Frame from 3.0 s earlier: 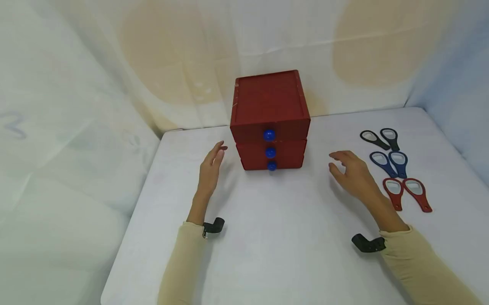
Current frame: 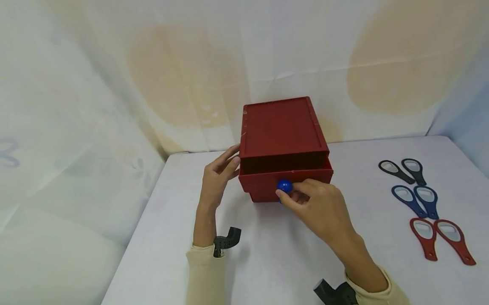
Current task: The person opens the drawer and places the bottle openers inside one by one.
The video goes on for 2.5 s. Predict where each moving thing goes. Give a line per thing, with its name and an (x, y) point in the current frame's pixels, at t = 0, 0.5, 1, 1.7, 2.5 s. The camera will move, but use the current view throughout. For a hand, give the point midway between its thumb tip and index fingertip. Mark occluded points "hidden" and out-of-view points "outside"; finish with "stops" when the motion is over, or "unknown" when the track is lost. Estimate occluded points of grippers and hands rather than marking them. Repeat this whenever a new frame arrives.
red top drawer with blue knob: (286, 179) (288, 189) (288, 202) (290, 221) (292, 232)
right hand: (289, 197) (290, 213) (293, 227) (297, 249) (300, 262)

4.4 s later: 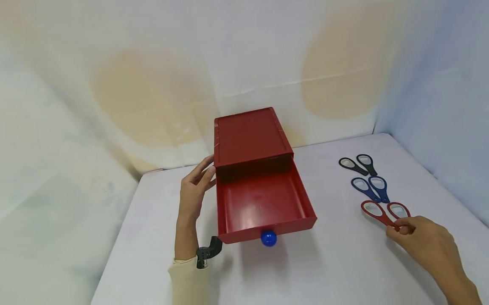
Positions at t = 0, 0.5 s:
red bottle opener: (378, 214) (372, 194)
right hand: (397, 230) (394, 213)

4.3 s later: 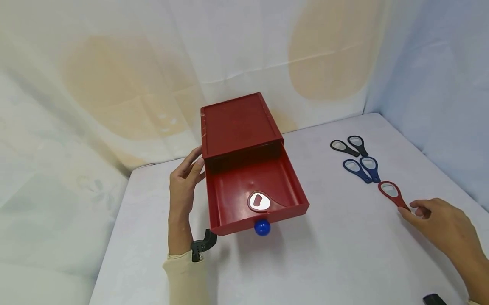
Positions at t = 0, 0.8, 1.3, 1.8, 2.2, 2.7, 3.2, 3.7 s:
red bottle opener: (394, 196) (391, 196) (383, 187) (374, 180) (366, 174) (349, 171) (324, 173) (300, 178)
right hand: (415, 213) (412, 214) (407, 206) (399, 195) (392, 190) (378, 187) (353, 186) (328, 190)

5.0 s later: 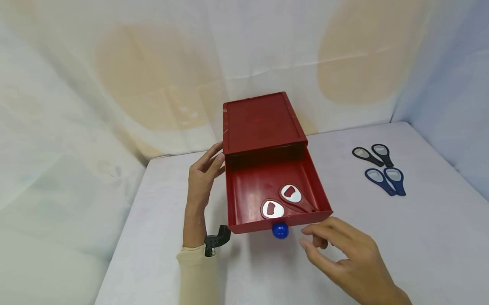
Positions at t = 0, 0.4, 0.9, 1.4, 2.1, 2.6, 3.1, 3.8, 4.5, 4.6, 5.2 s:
red top drawer with blue knob: (280, 222) (280, 222) (281, 215) (278, 204) (273, 187) (271, 178) (270, 170) (268, 161) stops
right hand: (304, 240) (289, 238) (288, 231) (286, 222) (280, 203) (279, 194) (278, 185) (275, 173) (275, 168) (275, 168) (274, 184)

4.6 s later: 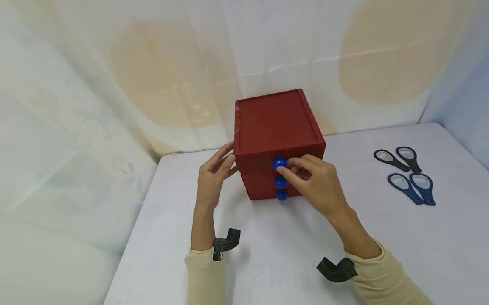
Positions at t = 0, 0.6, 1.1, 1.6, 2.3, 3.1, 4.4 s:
red middle drawer with blue knob: (280, 179) (281, 179) (281, 181) (282, 187) (283, 191) (283, 195) (286, 206)
right hand: (288, 171) (286, 187) (286, 189) (287, 195) (288, 202) (288, 207) (291, 219)

